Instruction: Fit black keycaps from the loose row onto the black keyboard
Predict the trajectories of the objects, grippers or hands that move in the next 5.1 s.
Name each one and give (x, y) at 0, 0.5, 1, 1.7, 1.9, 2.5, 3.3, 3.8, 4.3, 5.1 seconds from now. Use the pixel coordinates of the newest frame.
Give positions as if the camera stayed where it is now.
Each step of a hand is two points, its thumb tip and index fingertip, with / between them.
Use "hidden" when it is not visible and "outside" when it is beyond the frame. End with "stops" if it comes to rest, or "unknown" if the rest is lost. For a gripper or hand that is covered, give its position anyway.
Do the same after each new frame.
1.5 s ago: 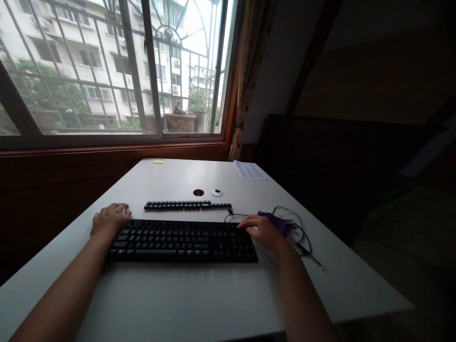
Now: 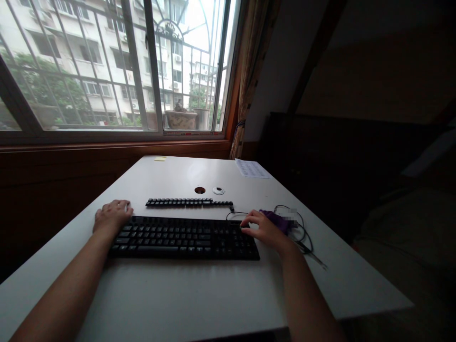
right hand: (243, 229)/(241, 229) (241, 231)/(241, 232) (241, 233)/(241, 232) (242, 226)/(238, 222) (240, 229)/(237, 220) (240, 230)/(237, 221) (240, 229)/(236, 216) (240, 227)/(236, 216) (242, 214)/(236, 207) (239, 214)/(234, 208)

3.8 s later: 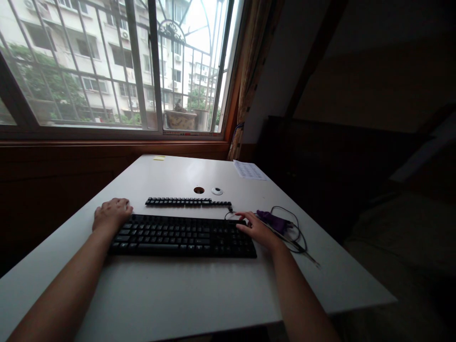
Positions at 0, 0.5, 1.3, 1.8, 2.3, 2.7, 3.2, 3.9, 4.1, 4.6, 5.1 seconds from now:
black keycap: (230, 209) (230, 209) (234, 210) (235, 211) (234, 211) (236, 212) (245, 215) (244, 218) (245, 217) (242, 226) (242, 229)
right hand: (238, 227)/(235, 216) (240, 214)/(234, 207) (238, 215)/(232, 208) (238, 216)/(232, 211) (238, 216)/(232, 212) (238, 216)/(232, 212) (248, 216)/(241, 216) (247, 220)/(242, 216) (246, 220)/(242, 216) (243, 227)/(240, 227) (242, 231)/(241, 231)

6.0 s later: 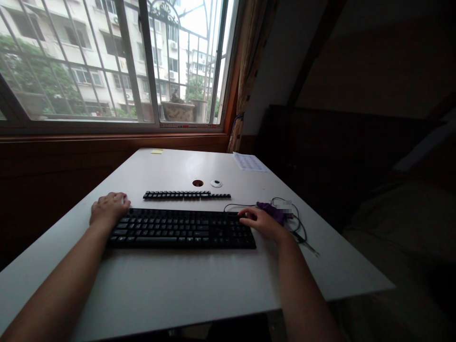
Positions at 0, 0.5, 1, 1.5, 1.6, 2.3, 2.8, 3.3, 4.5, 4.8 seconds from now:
left hand: (128, 200)/(125, 197) (128, 199)/(126, 197) (128, 200)/(126, 198) (128, 199)/(125, 198) (128, 199)/(125, 198) (128, 200)/(125, 198) (128, 199)/(125, 198) (128, 200)/(125, 198) (128, 204)/(138, 195) (130, 204)/(145, 195)
right hand: (241, 220)/(239, 217) (242, 220)/(237, 209) stops

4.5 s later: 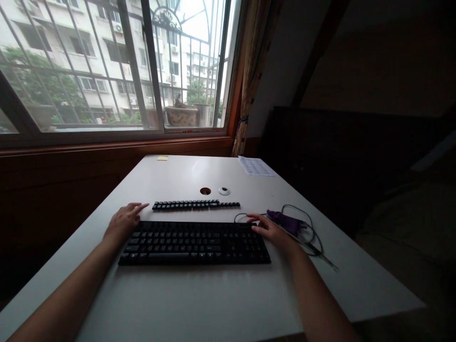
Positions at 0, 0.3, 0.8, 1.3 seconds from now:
black keycap: (155, 208) (154, 207) (153, 209) (136, 223)
left hand: (137, 215)/(147, 205) (138, 215)/(153, 205) (137, 215)/(152, 207) (120, 231)/(135, 223)

